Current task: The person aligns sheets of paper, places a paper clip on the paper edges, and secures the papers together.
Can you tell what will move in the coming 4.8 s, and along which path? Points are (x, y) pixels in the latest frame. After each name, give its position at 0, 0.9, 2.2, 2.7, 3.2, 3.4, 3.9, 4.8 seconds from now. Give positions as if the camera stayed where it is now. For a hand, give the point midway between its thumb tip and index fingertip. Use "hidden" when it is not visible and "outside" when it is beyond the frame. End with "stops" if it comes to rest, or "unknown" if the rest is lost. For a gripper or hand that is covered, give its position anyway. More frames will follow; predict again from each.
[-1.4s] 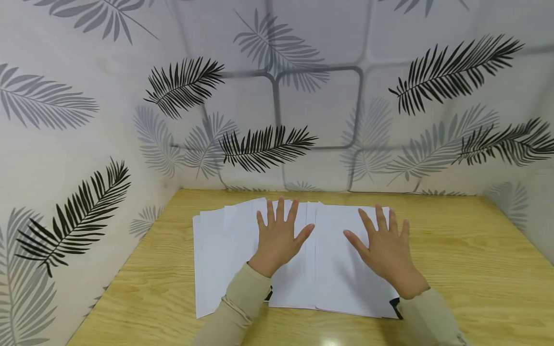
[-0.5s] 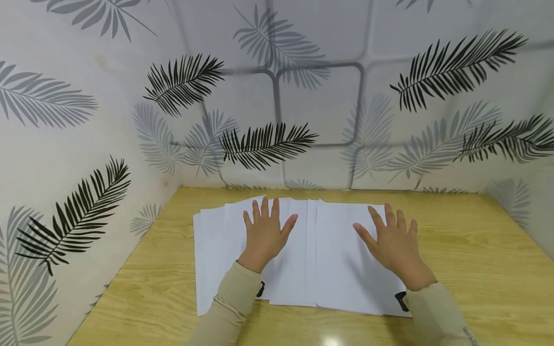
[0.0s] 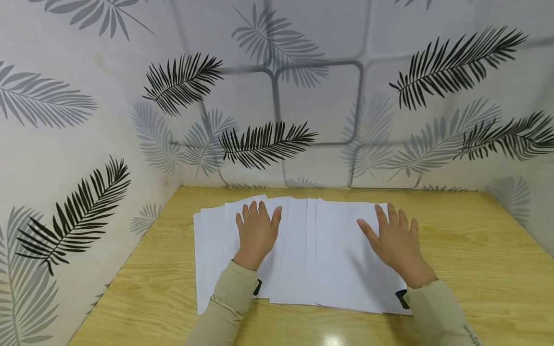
left hand: (273, 203) (248, 202) (214, 229) (214, 231) (216, 230) (218, 230) (225, 228) (234, 228)
right hand: (362, 210) (375, 216) (395, 232) (393, 234) (391, 236) (391, 236) (388, 237) (385, 235)

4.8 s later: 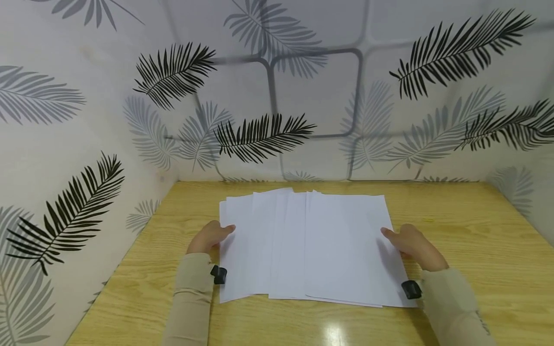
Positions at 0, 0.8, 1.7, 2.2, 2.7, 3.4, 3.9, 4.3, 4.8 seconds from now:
stack of white paper sheets: (311, 247) (314, 247) (319, 247) (321, 247) (322, 246) stops
left hand: (232, 224) (244, 224) (257, 229) (260, 229) (266, 230) (275, 227) (280, 226) (281, 223) (287, 225)
right hand: (384, 229) (380, 232) (378, 230) (376, 233) (372, 231) (367, 227) (363, 225) stops

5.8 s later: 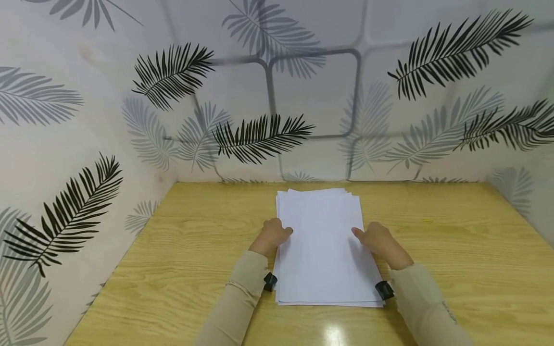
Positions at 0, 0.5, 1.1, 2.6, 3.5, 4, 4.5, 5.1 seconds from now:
stack of white paper sheets: (324, 246) (324, 246) (325, 246) (326, 247) (326, 240) (327, 235) (327, 229) (330, 215)
left hand: (286, 223) (285, 221) (277, 220) (289, 224) (286, 221) (291, 216) (292, 210) (294, 197)
right hand: (355, 231) (357, 228) (357, 229) (358, 230) (360, 228) (359, 214) (357, 207) (363, 196)

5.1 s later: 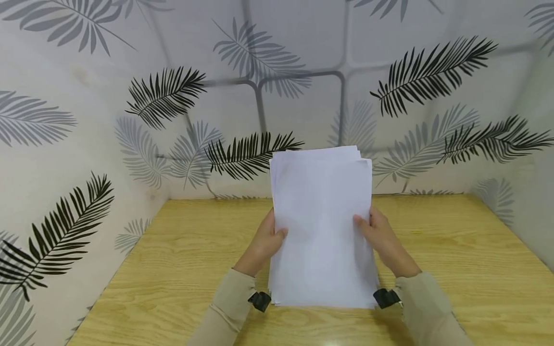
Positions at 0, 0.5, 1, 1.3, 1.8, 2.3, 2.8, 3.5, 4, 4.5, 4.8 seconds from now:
stack of white paper sheets: (321, 228) (325, 203) (324, 199) (323, 200) (323, 203) (324, 202) (323, 202) (324, 206) stops
left hand: (286, 211) (286, 202) (284, 202) (284, 204) (286, 207) (288, 215) (288, 213) (284, 185) (281, 173) (283, 174) (283, 178)
right hand: (352, 208) (357, 198) (355, 196) (354, 199) (352, 202) (346, 207) (343, 214) (351, 191) (359, 171) (360, 172) (357, 176)

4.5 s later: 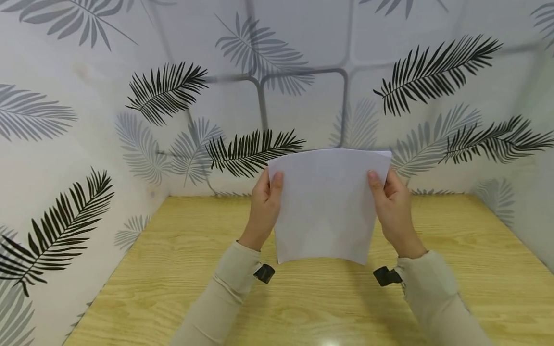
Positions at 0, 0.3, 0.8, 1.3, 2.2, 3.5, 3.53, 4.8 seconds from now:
stack of white paper sheets: (326, 207) (325, 206) (325, 206) (324, 217) (325, 251) (328, 268) stops
left hand: (285, 172) (285, 176) (281, 178) (279, 171) (284, 199) (286, 208) stops
right hand: (362, 171) (360, 175) (360, 175) (357, 171) (350, 198) (353, 219) (353, 220) (400, 215)

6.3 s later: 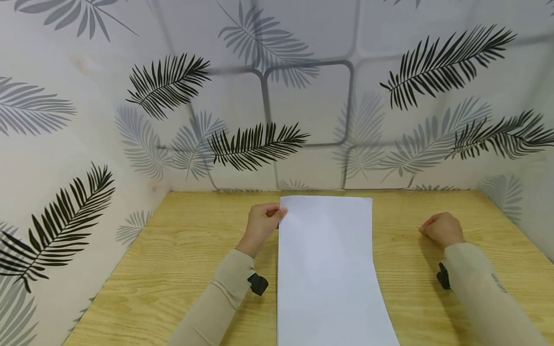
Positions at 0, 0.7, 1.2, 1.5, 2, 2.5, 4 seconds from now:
small paper clip: (421, 231) (422, 230) (424, 217) (424, 213) (420, 193) (402, 174) (334, 187)
right hand: (413, 227) (416, 225) (416, 214) (416, 211) (415, 193) (398, 177) (335, 186)

